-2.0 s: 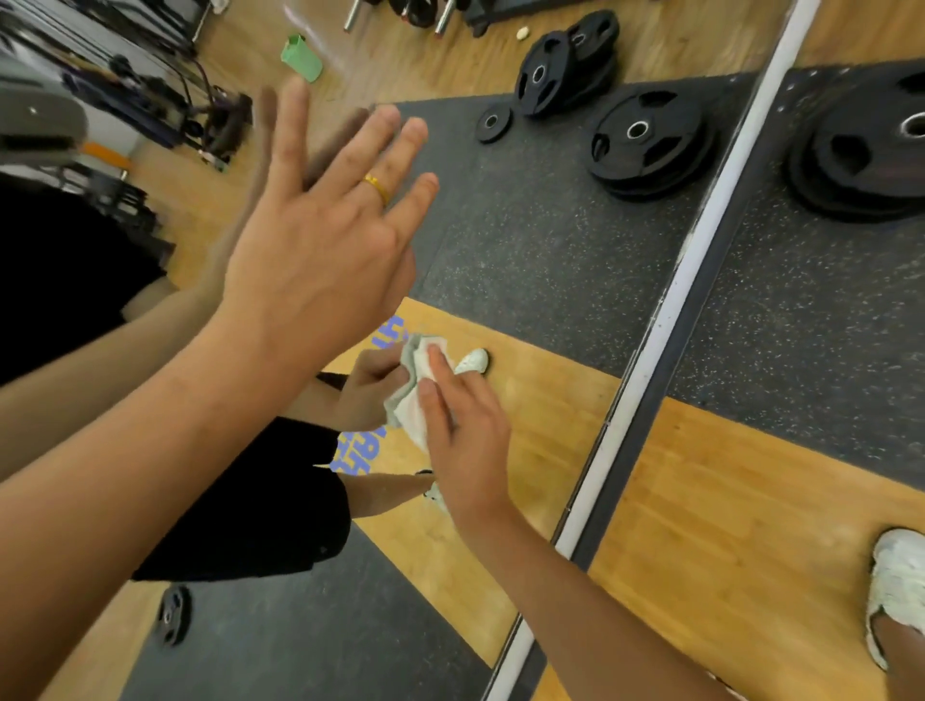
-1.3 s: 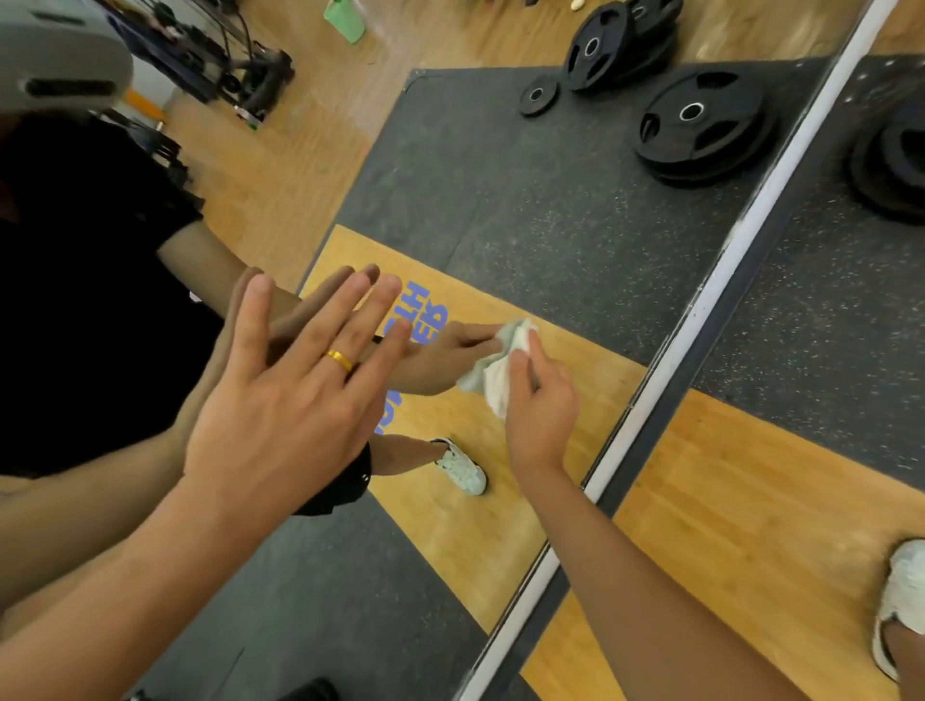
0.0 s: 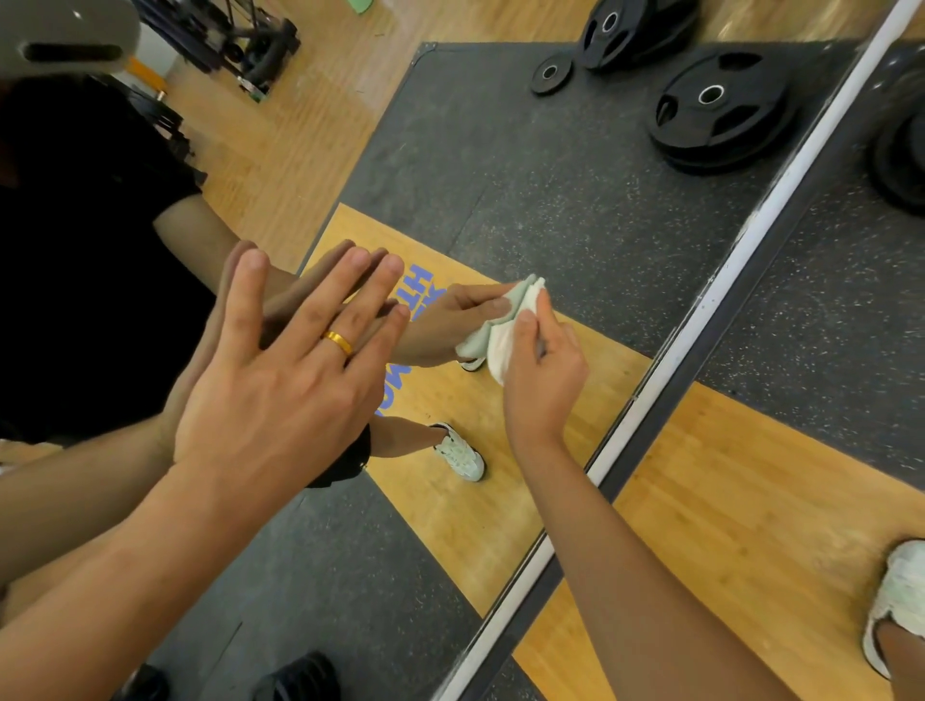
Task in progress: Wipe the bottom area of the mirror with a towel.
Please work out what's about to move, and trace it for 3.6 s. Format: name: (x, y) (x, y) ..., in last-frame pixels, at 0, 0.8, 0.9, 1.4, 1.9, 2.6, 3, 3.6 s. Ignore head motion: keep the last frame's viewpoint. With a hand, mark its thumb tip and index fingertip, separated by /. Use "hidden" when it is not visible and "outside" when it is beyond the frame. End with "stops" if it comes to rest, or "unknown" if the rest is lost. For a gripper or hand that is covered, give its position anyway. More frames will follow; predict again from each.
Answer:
small white towel: (513, 332) (482, 431) (480, 435) (470, 444) (447, 480) (428, 513) (412, 541) (364, 576)
left hand: (382, 352)/(382, 274) (292, 550)/(298, 479) (291, 546)/(289, 478) (299, 540)/(292, 480) (305, 546)/(303, 487) (296, 561)/(297, 488) stops
right hand: (536, 315)/(547, 290) (481, 433)/(509, 401) (479, 434)/(503, 405) (472, 436)/(489, 415) (453, 475)/(463, 460) (431, 508)/(441, 486) (414, 541)/(424, 514) (368, 576)/(386, 546)

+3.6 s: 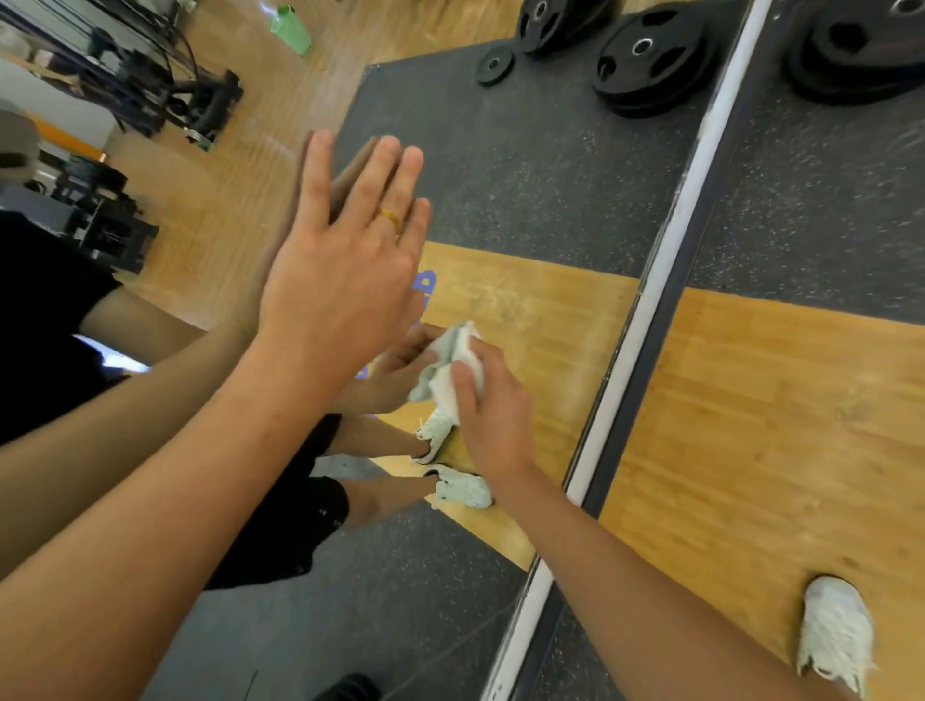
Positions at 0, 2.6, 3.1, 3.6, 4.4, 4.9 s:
small white towel: (455, 370) (358, 551) (365, 578) (340, 647) outside outside
left hand: (417, 272)/(412, 189) (196, 700)/(202, 616) (210, 689)/(210, 626) outside/(200, 635) outside/(201, 641) outside/(200, 643)
right hand: (463, 361)/(471, 342) (360, 543)/(374, 510) (367, 576)/(381, 547) (338, 648)/(356, 611) outside outside/(288, 665)

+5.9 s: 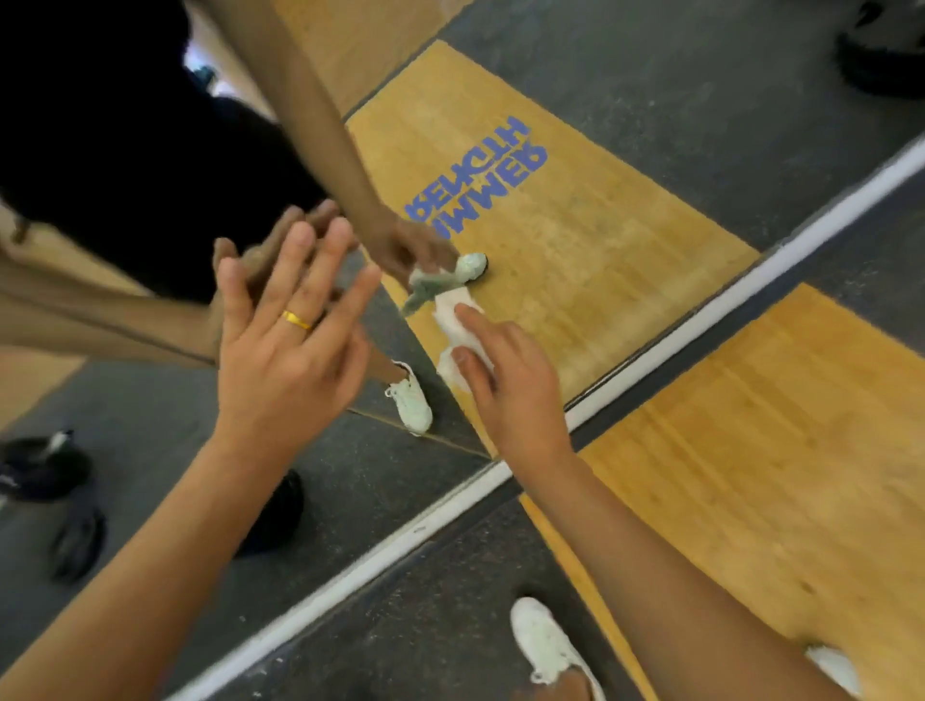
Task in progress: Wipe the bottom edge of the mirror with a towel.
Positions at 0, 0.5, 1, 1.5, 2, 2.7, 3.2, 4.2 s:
small white towel: (457, 332) (455, 305) (450, 316) (377, 351) (456, 307) (431, 361) (480, 333) (576, 249)
left hand: (340, 303)/(356, 248) (403, 365)/(353, 344) (445, 364)/(397, 377) (473, 369)/(427, 381) (472, 370)/(425, 383) (470, 376)/(427, 390) (473, 377)/(428, 391) (547, 343)/(519, 337)
right hand: (464, 349)/(464, 309) (462, 314)/(460, 292) (462, 325)/(443, 301) (397, 343)/(377, 330) (475, 309)/(461, 289) (454, 358)/(441, 345) (496, 332)/(479, 325) (589, 255)/(581, 235)

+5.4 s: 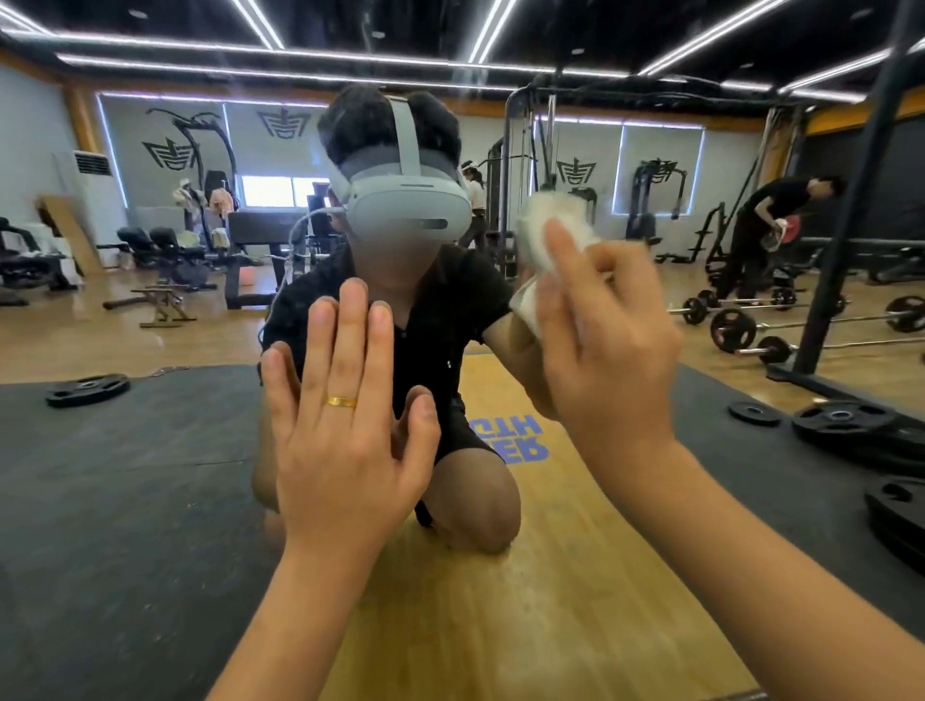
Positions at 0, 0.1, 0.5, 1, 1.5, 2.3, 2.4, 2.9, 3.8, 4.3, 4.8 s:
small white towel: (552, 253) (540, 260) (632, 240) (845, 221) (854, 227) (866, 213) (885, 217) (924, 215) outside outside outside
left hand: (406, 383)/(362, 300) (406, 382)/(359, 301) (397, 383)/(368, 311) (747, 306)/(727, 234) (759, 307)/(769, 231) (758, 308)/(770, 235) (764, 307)/(774, 234) (758, 309)/(770, 235) (758, 310)/(762, 237) (772, 307)/(767, 237) (762, 312)/(757, 243)
right hand: (572, 271)/(576, 220) (551, 279)/(552, 235) (656, 260)/(659, 214) (857, 241)/(854, 195) (868, 245)/(863, 208) (870, 241)/(867, 195) (900, 244)/(896, 197) outside outside outside outside

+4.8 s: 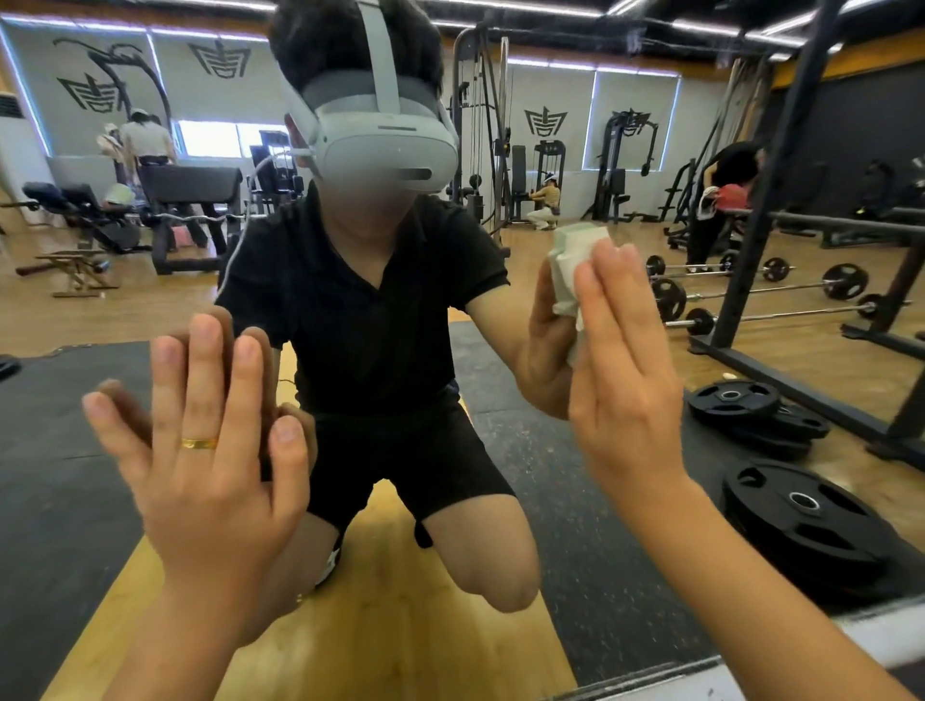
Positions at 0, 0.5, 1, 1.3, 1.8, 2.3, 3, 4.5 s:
small white towel: (582, 275) (618, 315) (613, 318) (631, 309) (642, 312) (749, 273) (717, 325) (805, 151)
left hand: (271, 413)/(236, 337) (276, 414)/(236, 338) (279, 416)/(242, 336) (278, 408)/(236, 328) (509, 392)/(487, 314) (509, 389)/(485, 314) (510, 391)/(477, 318) (601, 373)/(599, 302)
right hand: (588, 318)/(594, 266) (608, 347)/(607, 311) (569, 340)/(609, 293) (574, 336)/(589, 292) (591, 336)/(602, 290) (701, 284)/(740, 227) (677, 353)/(686, 311) (754, 180)/(770, 121)

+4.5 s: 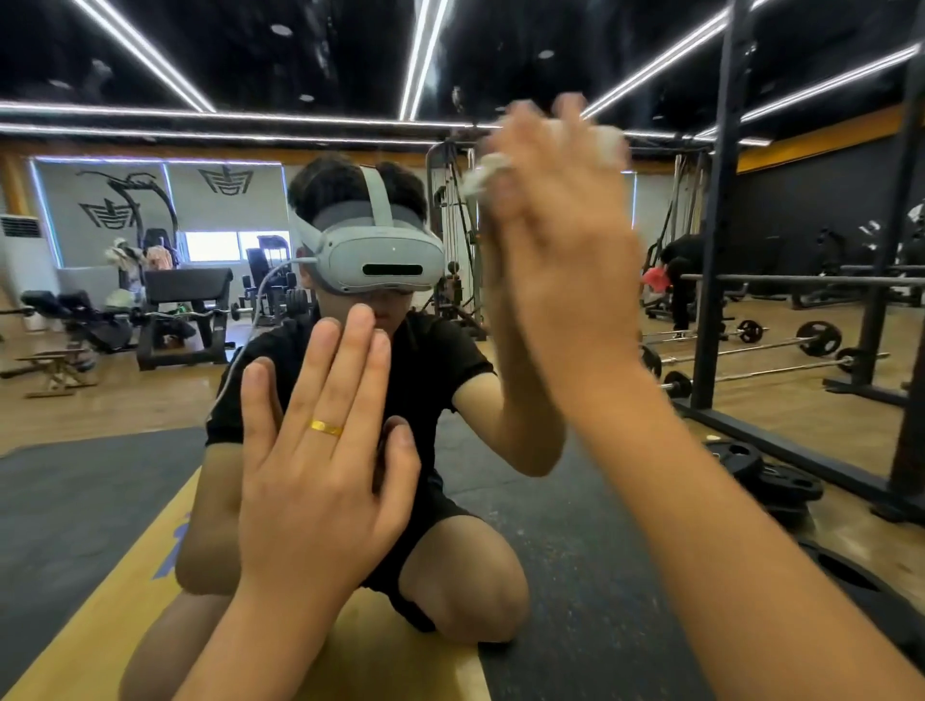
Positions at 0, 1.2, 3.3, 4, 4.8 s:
small white towel: (549, 156) (647, 346) (821, 343) (818, 353) (886, 369)
left hand: (386, 409)/(362, 326) (541, 442)/(536, 362) (541, 450)/(524, 365) (736, 441)/(726, 363) (751, 420)/(754, 347)
right hand: (509, 188)/(510, 131) (614, 372)/(620, 335) (791, 368)/(806, 325) (789, 374)/(798, 333) (851, 387)/(859, 352)

